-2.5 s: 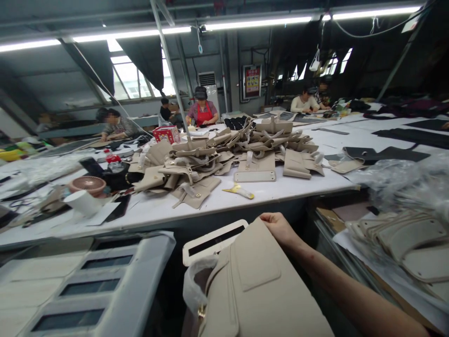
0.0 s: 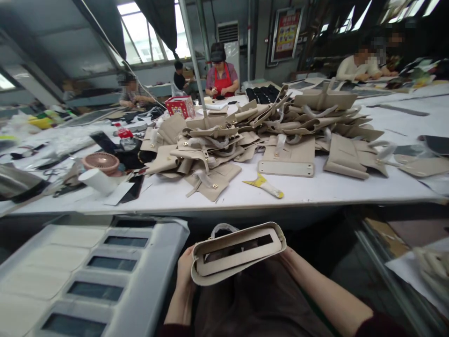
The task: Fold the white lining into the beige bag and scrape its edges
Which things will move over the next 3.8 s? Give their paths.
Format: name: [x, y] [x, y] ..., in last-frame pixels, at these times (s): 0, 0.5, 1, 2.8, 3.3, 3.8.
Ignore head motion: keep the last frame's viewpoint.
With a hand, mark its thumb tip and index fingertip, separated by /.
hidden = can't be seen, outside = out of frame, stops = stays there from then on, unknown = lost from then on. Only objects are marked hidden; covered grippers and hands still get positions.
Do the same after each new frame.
left hand: [200, 246]/[199, 248] [192, 248]/[205, 260] [197, 254]/[198, 256] unknown

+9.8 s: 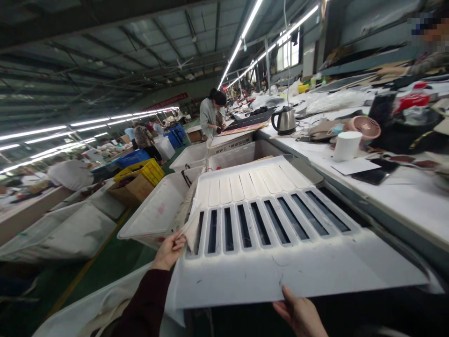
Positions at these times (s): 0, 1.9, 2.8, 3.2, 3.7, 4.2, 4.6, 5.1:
left hand: [182, 236]/[180, 237] outside unknown

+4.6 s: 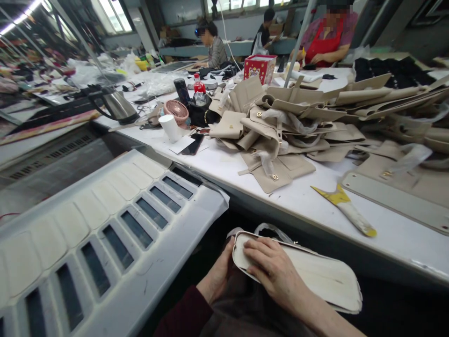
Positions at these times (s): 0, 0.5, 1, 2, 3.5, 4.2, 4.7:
beige leather bag: [293, 275] [296, 275] [298, 275] [296, 274] [287, 262] [291, 273] [293, 272]
white lining panel: [298, 271] [301, 272] [302, 272] [300, 269] [280, 256] [293, 268] [294, 269]
left hand: [235, 238]/[253, 243] [237, 242]/[246, 244] [244, 242]/[250, 247] [245, 244]/[249, 244] [357, 295]/[363, 290] [345, 264]/[351, 275] [343, 266]/[350, 275]
right hand: [249, 265]/[242, 257] [251, 265]/[243, 255] [252, 266]/[244, 258] [251, 266]/[244, 262] [357, 270]/[331, 270] [363, 283]/[355, 301] [368, 278]/[355, 299]

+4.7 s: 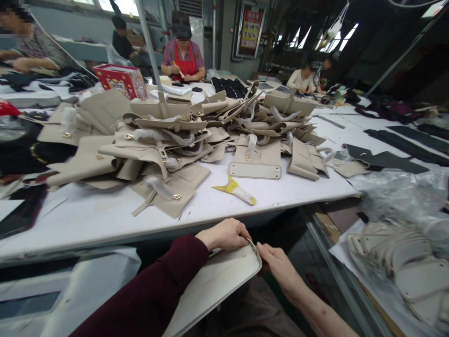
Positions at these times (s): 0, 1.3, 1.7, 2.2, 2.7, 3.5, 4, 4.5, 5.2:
beige leather bag: [217, 286] [210, 286] [209, 286] [210, 284] [211, 288] [215, 288] [207, 302] [209, 296] [205, 282]
white lining panel: [217, 281] [212, 280] [219, 278] [223, 277] [210, 286] [214, 288] [207, 302] [208, 296] [207, 292]
left hand: [246, 244]/[252, 245] [195, 270]/[199, 251] [219, 260]/[224, 247] [224, 262]/[235, 243] [225, 271]/[234, 248] [172, 277]/[176, 288] unknown
right hand: [256, 243]/[258, 264] [245, 246]/[240, 236] [230, 233]/[226, 256] unknown

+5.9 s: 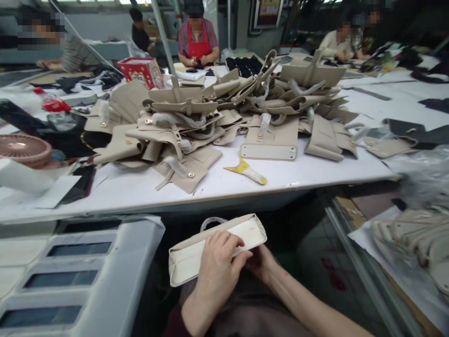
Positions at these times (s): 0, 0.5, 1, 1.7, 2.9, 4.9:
yellow scraper: [246, 171] [246, 171] [246, 171] [246, 171] [246, 171] [272, 219]
left hand: [247, 253]/[243, 251] [247, 243]/[245, 252] [247, 241]/[245, 249] [243, 246]/[242, 250] [172, 278]/[184, 274] [241, 176]/[245, 182]

